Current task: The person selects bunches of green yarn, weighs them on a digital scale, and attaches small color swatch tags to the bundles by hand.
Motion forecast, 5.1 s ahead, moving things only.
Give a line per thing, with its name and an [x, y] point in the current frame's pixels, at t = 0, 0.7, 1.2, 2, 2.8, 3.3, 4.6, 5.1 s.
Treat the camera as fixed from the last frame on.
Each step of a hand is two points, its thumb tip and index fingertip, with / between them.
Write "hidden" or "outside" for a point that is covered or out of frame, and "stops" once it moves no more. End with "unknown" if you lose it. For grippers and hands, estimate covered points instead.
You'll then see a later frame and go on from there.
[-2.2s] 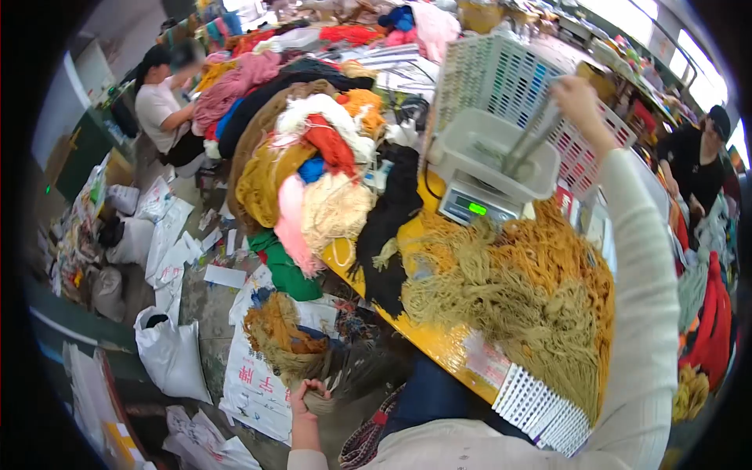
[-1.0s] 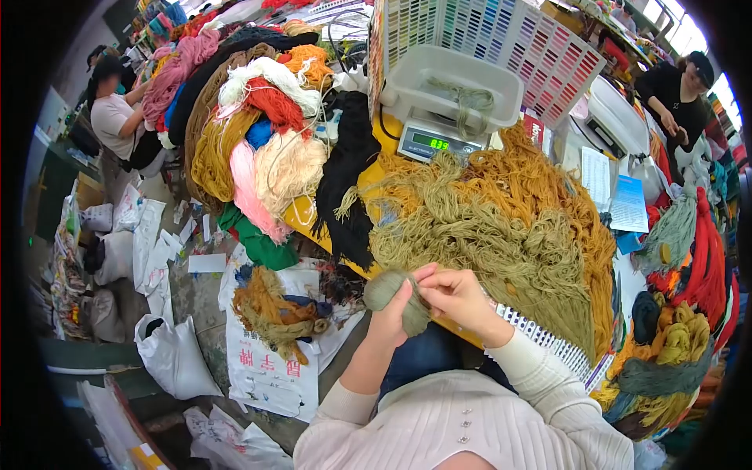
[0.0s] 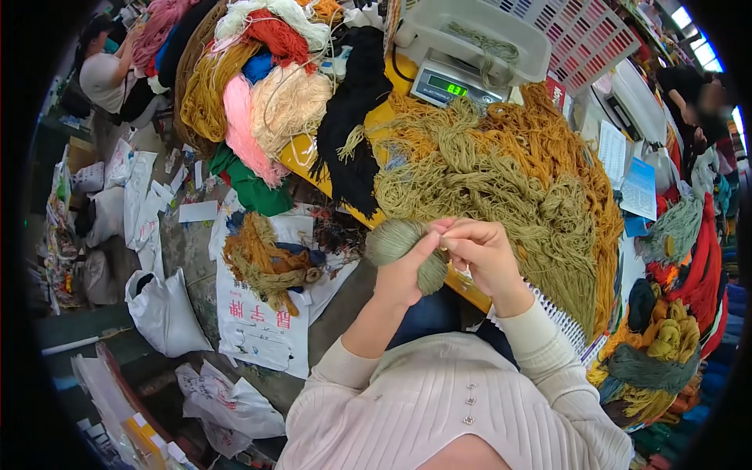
large sage-green yarn skein: [403, 249] [338, 266] [289, 298] [352, 348] [409, 340] [406, 336] [299, 329] [263, 346]
small green yarn bunch: [488, 48] [488, 48] [424, 156] [361, 287] hidden hidden hidden hidden
small green yarn bunch: hidden hidden hidden hidden hidden [444, 302] [401, 312] [541, 153]
left hand: [431, 234]/[445, 226] [301, 264]/[304, 276] [261, 293]/[268, 305] [306, 308]/[314, 331] [364, 330]/[456, 266] [394, 329]/[459, 264] [245, 304]/[244, 315] [224, 363]/[228, 364]
right hand: [452, 242]/[445, 239] [488, 130]/[487, 131] [404, 306]/[400, 310] [407, 276]/[352, 239] [451, 316]/[441, 315] [445, 316]/[440, 319] [478, 293]/[476, 297] [685, 57]/[686, 63]

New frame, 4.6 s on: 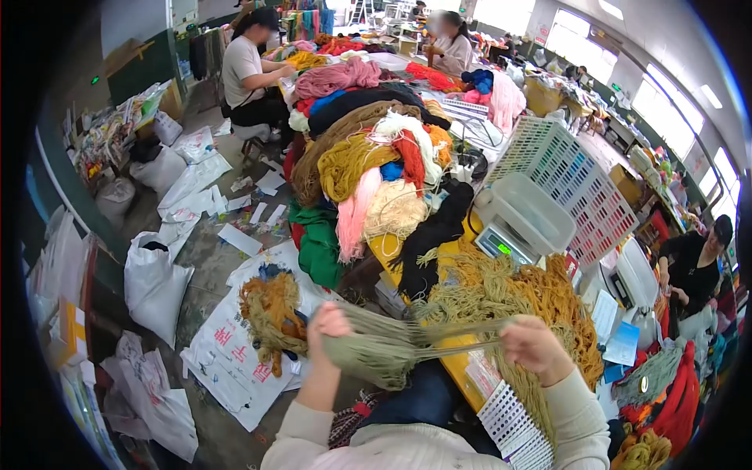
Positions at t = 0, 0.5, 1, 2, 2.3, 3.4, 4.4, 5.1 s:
large sage-green yarn skein: [358, 347] [250, 372] [286, 384] [416, 340] [435, 347] [437, 335] [448, 337] [454, 338]
small green yarn bunch: [464, 335] [550, 293] [549, 218] [546, 217] [546, 217] [529, 237] [516, 275] [515, 276]
left hand: [325, 309]/[323, 314] [203, 360]/[207, 362] [259, 363]/[260, 368] [419, 332]/[427, 338] [439, 338]/[442, 345] [447, 329]/[454, 337] [477, 330]/[472, 323] [480, 330]/[479, 329]
right hand: [511, 329]/[510, 332] [659, 221]/[658, 225] [637, 147]/[632, 150] [543, 273]/[547, 263] [547, 266]/[555, 254] [506, 273]/[504, 276] [494, 335]/[489, 338] [500, 333]/[495, 334]

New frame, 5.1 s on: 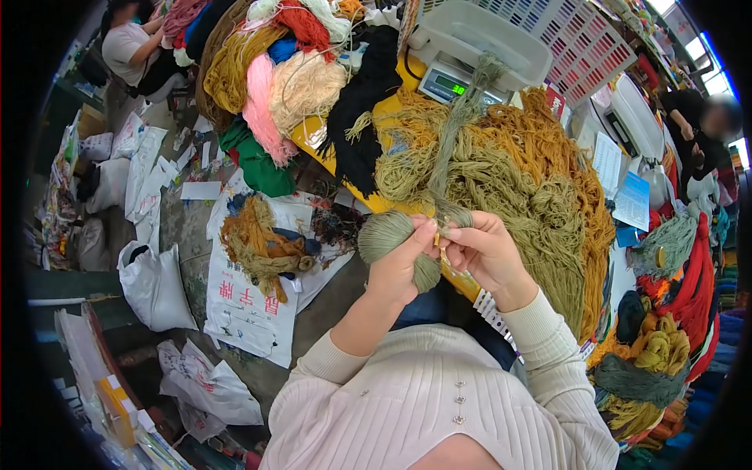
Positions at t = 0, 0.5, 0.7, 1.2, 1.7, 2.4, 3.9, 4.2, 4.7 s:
large sage-green yarn skein: [392, 244] [393, 246] [394, 246] [391, 243] [274, 257] [433, 303] [432, 267] [397, 267] [256, 285]
small green yarn bunch: [451, 139] [449, 140] [449, 140] [449, 139] [402, 179] [484, 203] [462, 166] [448, 180] hidden
small green yarn bunch: hidden hidden hidden hidden hidden hidden [467, 250] [455, 255] [485, 156]
left hand: [427, 226]/[429, 221] [425, 224]/[430, 221] [423, 226]/[430, 222] [432, 231]/[433, 224] [186, 267]/[183, 270] [435, 268]/[438, 294] [462, 256]/[479, 243] [398, 232]/[405, 247] [199, 293]/[202, 300]
right hand: [456, 228]/[449, 231] [450, 236]/[442, 238] [451, 235]/[444, 234] [459, 226]/[453, 223] [510, 232]/[507, 236] [488, 283]/[488, 279] [491, 266]/[485, 261] [478, 274]/[470, 275] [613, 82]/[613, 86]

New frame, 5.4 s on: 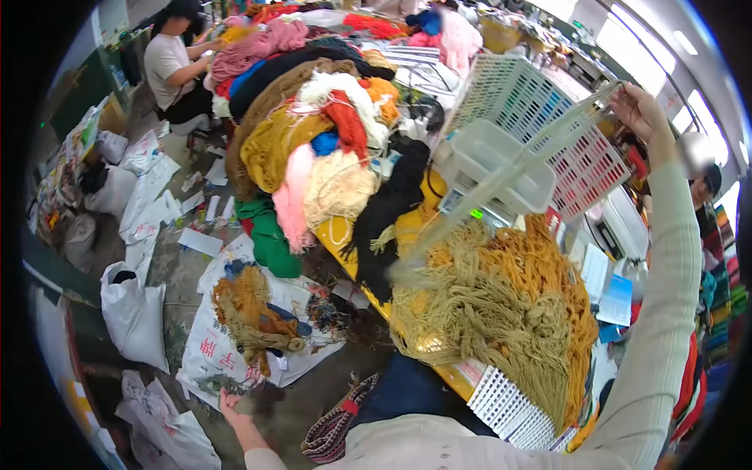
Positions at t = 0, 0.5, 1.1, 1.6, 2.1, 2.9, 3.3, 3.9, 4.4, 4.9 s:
large sage-green yarn skein: [259, 402] [281, 380] [294, 365] [312, 368] [320, 368] [359, 367] [388, 363] [432, 336] [428, 340] [423, 339]
left hand: [220, 389]/[221, 391] [248, 370]/[253, 372] [268, 364]/[272, 365] [282, 364]/[287, 367] [295, 357]/[301, 358] [340, 354]/[346, 358] [380, 366]/[388, 367] [431, 312]/[461, 315] [443, 333]/[459, 321] [445, 330]/[457, 325]
right hand: [626, 81]/[621, 86] [544, 145]/[543, 147] [469, 214]/[470, 195] [499, 152]/[503, 144] [450, 387]/[441, 372] [543, 337]/[541, 324] [527, 283]/[527, 274] [467, 328]/[461, 329] [478, 330]/[469, 334] [471, 332]/[461, 335]

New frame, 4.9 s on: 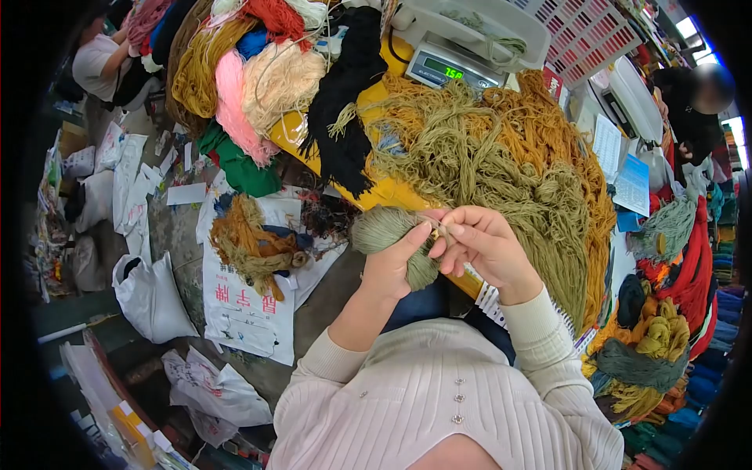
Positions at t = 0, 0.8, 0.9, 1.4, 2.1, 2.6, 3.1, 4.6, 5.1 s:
large sage-green yarn skein: [394, 241] [374, 250] [349, 251] [325, 288] [479, 302] [400, 274] [443, 273] [473, 247] [468, 247]
small green yarn bunch: [490, 36] [490, 36] [490, 36] [490, 36] [454, 278] [542, 256] [594, 305] [553, 296] [557, 296]
white and purple punched swatch card: [488, 281] [488, 281] [488, 281] [488, 281] [488, 281] [488, 281] [488, 281] [488, 281] [499, 297]
left hand: [422, 225]/[438, 215] [377, 221]/[378, 234] [321, 228]/[314, 241] [277, 311]/[286, 312] [515, 325]/[521, 310] [353, 219]/[372, 228] [466, 242]/[467, 251] [501, 260]/[502, 263] [497, 263]/[495, 266]
right hand: [456, 226]/[444, 230] [470, 220]/[462, 222] [484, 193]/[477, 197] [461, 89]/[460, 94] [562, 316]/[537, 299] [637, 331]/[636, 318] [593, 296]/[596, 294] [492, 283]/[511, 261] [508, 278]/[511, 263]

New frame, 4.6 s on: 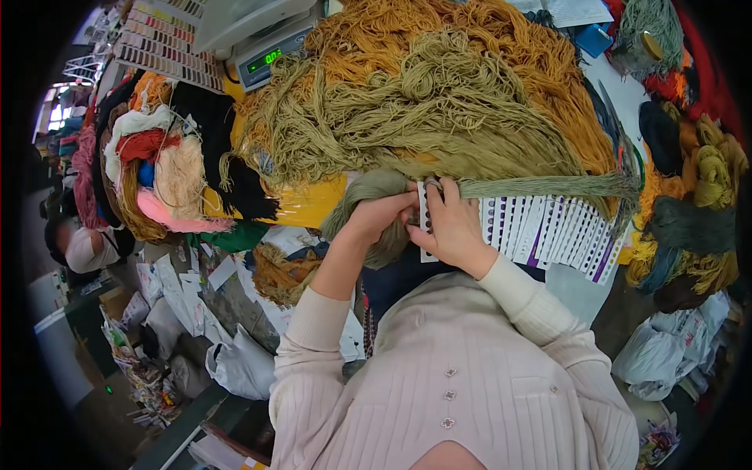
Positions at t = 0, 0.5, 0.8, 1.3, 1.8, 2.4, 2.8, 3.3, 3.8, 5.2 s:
large sage-green yarn skein: [374, 202] [377, 202] [363, 207] [372, 204] [382, 207] [262, 218] [364, 197] [249, 226] [352, 285] [387, 206]
small green yarn bunch: [541, 187] [543, 185] [535, 184] [537, 192] [518, 192] [324, 186] [312, 184] [314, 182] [300, 168] [300, 168]
white and purple punched swatch card: [427, 221] [449, 232] [448, 233] [431, 225] [435, 233] [434, 230] [434, 227] [433, 228] hidden [442, 223]
left hand: [419, 194]/[426, 195] [425, 196]/[427, 200] [397, 189]/[399, 190] [410, 201]/[419, 189] [417, 199]/[421, 201] [242, 181]/[246, 179] [405, 191]/[405, 194] [206, 186]/[215, 184] [330, 245]/[351, 250] [438, 201]/[441, 209]
right hand: [419, 227]/[433, 187] [432, 212]/[433, 190] [434, 210]/[435, 189] [437, 205]/[439, 188] [430, 200]/[426, 195] [431, 200]/[423, 190] [435, 188]/[430, 176] [416, 207]/[418, 179] [397, 261]/[387, 260] [480, 193]/[479, 186]

